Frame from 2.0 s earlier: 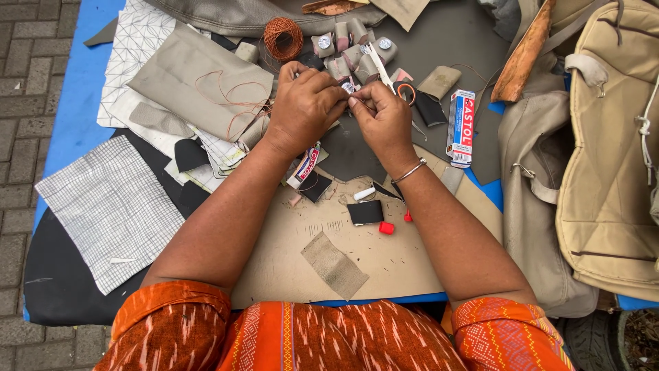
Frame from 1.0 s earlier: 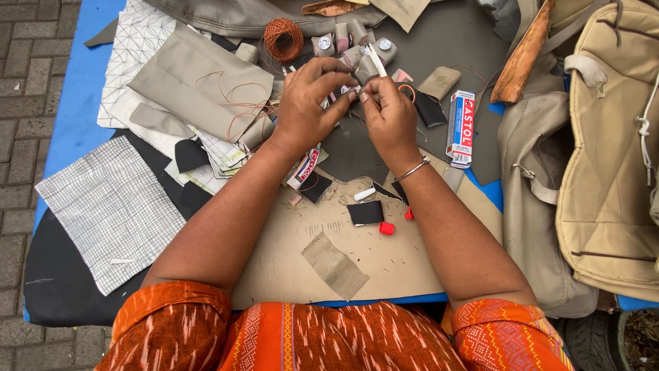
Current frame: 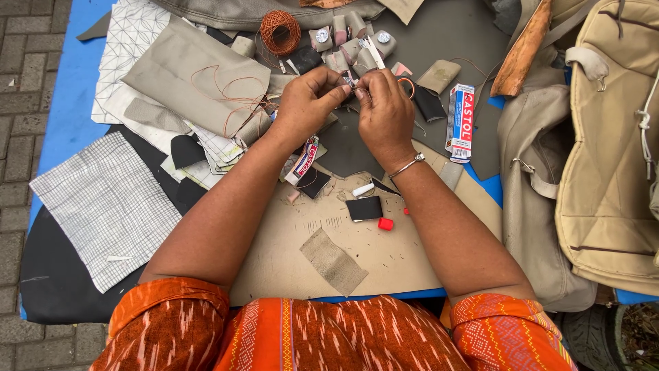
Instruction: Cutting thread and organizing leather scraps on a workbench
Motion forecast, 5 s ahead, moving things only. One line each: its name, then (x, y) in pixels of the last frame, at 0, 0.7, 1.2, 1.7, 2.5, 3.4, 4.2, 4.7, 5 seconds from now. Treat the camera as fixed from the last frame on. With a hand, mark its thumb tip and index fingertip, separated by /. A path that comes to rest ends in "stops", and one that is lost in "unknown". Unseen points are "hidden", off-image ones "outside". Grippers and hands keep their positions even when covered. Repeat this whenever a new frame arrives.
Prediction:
left hand: (349, 89)/(345, 91) (351, 90)/(351, 91) (351, 89)/(352, 89) (349, 90)/(351, 90) (346, 93)/(349, 87) (338, 89)/(335, 85) (348, 93)/(345, 88) (342, 90)/(335, 86) (325, 66)/(318, 69)
right hand: (362, 89)/(363, 88) (362, 87)/(360, 88) (357, 86)/(360, 83) (357, 87)/(358, 84) (358, 90)/(358, 86) (365, 87)/(364, 85) (358, 90)/(359, 91) (371, 85)/(373, 83) (401, 71)/(397, 66)

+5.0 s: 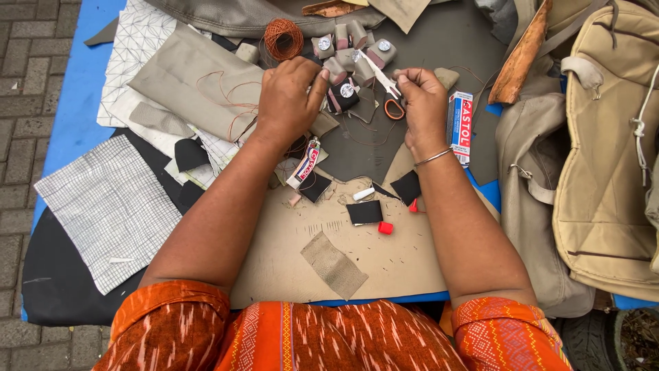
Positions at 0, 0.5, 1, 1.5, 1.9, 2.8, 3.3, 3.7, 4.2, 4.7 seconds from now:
black and pink leather case with white sticker: (343, 95) (346, 98) (365, 84) (348, 81) (330, 82) (336, 65) (329, 40) stops
large grey-beige leather sheet: (199, 82) (199, 82) (199, 82) (199, 82) (199, 82) (199, 82) (199, 82) (193, 71) (189, 68) (197, 71)
small grey leather strip: (161, 120) (161, 120) (161, 120) (161, 120) (161, 120) (161, 120) (161, 120) (137, 113) (130, 112) (130, 112)
stack of paper pattern pieces: (220, 157) (220, 157) (220, 157) (220, 157) (220, 157) (220, 157) (230, 174) (221, 159) (219, 171) (219, 171)
left hand: (327, 73)/(320, 76) (338, 115)/(338, 90) (341, 93)/(342, 81) (338, 83)/(331, 72) (323, 66)/(322, 69) (245, 23)/(246, 22) (263, 148)/(266, 125) (208, 120)/(219, 102) (248, 124)/(246, 80) (192, 83)/(214, 68)
right hand: (401, 78)/(397, 73) (354, 106)/(356, 83) (371, 89)/(383, 74) (376, 79)/(368, 72) (359, 97)/(359, 83) (350, 51)/(350, 51) (319, 160)/(305, 128) (325, 173)/(302, 143) (351, 148)/(340, 122) (412, 93)/(395, 82)

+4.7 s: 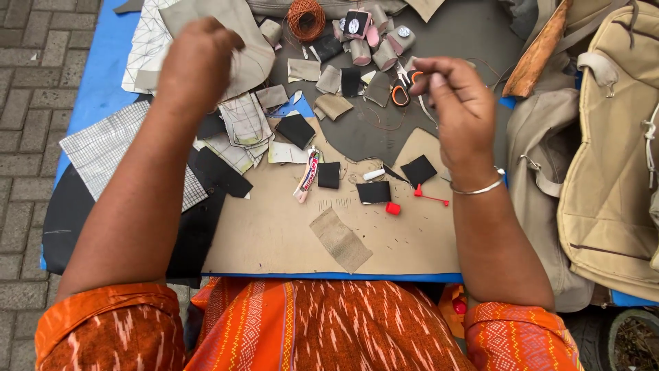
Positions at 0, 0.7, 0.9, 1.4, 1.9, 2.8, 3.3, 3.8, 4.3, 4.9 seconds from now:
ball of orange thread: (306, 20) (306, 20) (301, 24) (335, 42) (341, 47) (283, 12) (265, 30) (307, 70) (307, 82) (302, 64)
large grey-beige leather sheet: (224, 43) (208, 18) stops
left hand: (216, 57)/(239, 43) (308, 23)/outside (292, 8)/(295, 0) (308, 46)/(323, 26) (345, 71)/(315, 18) (257, 9)/outside (260, 18)/(277, 4) (295, 53)/(314, 56) (300, 66)/(314, 58) (296, 45)/(312, 36)
right hand: (433, 76)/(418, 64) (357, 148)/(354, 123) (352, 152)/(349, 121) (325, 67)/(336, 14) (328, 68)/(350, 12) (372, 63)/(360, 54) (417, 69)/(396, 63) (346, 78)/outside (356, 58)/(339, 54) (354, 54)/(348, 11)

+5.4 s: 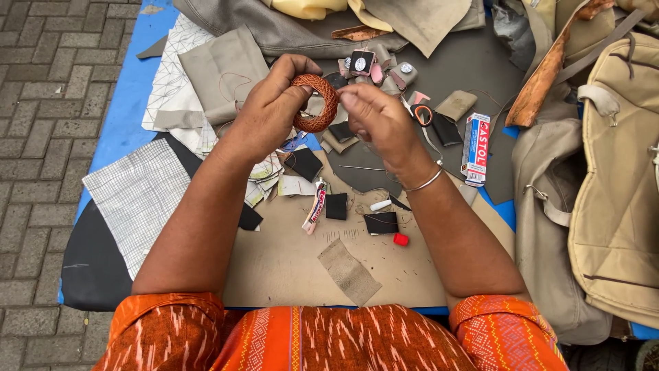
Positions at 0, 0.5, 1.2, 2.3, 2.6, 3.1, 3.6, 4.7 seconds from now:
ball of orange thread: (313, 103) (339, 94) (319, 84) (314, 81) (323, 84) (315, 69) (318, 73) (338, 106)
left hand: (303, 87)/(318, 74) (358, 132)/(333, 56) (329, 98)/(320, 49) (311, 78)/(312, 51) (319, 83)/(320, 55) (300, 58)/(299, 53) (309, 65)/(305, 52) (347, 113)/(346, 72)
right hand: (347, 98)/(336, 99) (354, 89)/(355, 99) (385, 96)/(365, 94) (358, 111)/(358, 87) (343, 103)/(353, 54) (357, 92)/(352, 68) (346, 99)/(345, 75) (351, 115)/(352, 94)

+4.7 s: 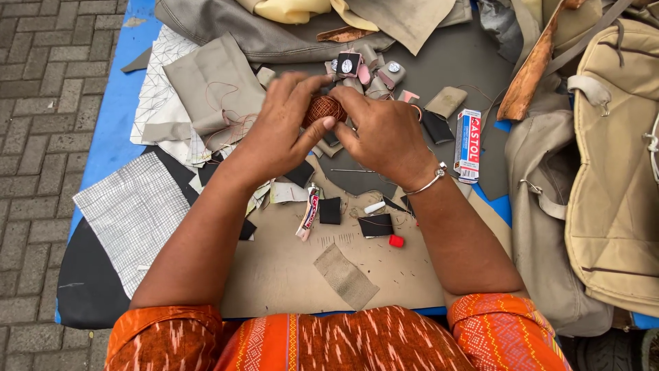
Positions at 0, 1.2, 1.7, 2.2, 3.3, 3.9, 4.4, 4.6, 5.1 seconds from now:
ball of orange thread: (323, 112) (328, 101) (316, 105) (274, 68) (347, 90) (328, 101) (318, 96) (330, 105) (345, 107)
left hand: (332, 119)/(329, 79) (319, 100)/(317, 71) (318, 106)/(307, 73) (257, 65)/(266, 53) (277, 106)/(286, 79) (323, 111)/(308, 77) (299, 107)/(300, 69) (310, 114)/(313, 77) (347, 128)/(326, 88)
right hand: (338, 121)/(337, 99) (338, 108)/(339, 74) (338, 94)/(342, 97) (390, 81)/(394, 77) (368, 80)/(362, 84) (362, 79)/(356, 83) (364, 81)/(368, 37) (338, 105)/(327, 79) (358, 110)/(337, 78)

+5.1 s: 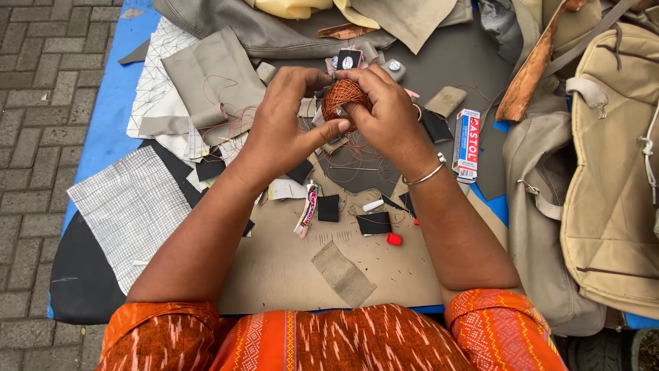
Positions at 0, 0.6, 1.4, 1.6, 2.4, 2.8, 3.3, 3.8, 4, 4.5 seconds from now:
ball of orange thread: (345, 102) (342, 97) (328, 89) (323, 93) (307, 80) (299, 73) (329, 109) (323, 97) (303, 67) (308, 77)
left hand: (347, 124)/(327, 82) (321, 100)/(308, 80) (328, 101)/(298, 50) (329, 112)/(315, 68) (304, 83)/(296, 52) (301, 77)/(285, 42) (332, 120)/(318, 86) (308, 97)/(312, 70) (283, 63)/(285, 53) (314, 87)/(288, 56)
right hand: (358, 105)/(337, 73) (358, 98)/(346, 60) (332, 103)/(335, 59) (327, 110)/(329, 65) (326, 121)/(339, 63) (326, 120)/(320, 116) (359, 102)/(359, 103) (348, 91)/(342, 88) (323, 118)/(324, 117) (346, 127)/(346, 122)

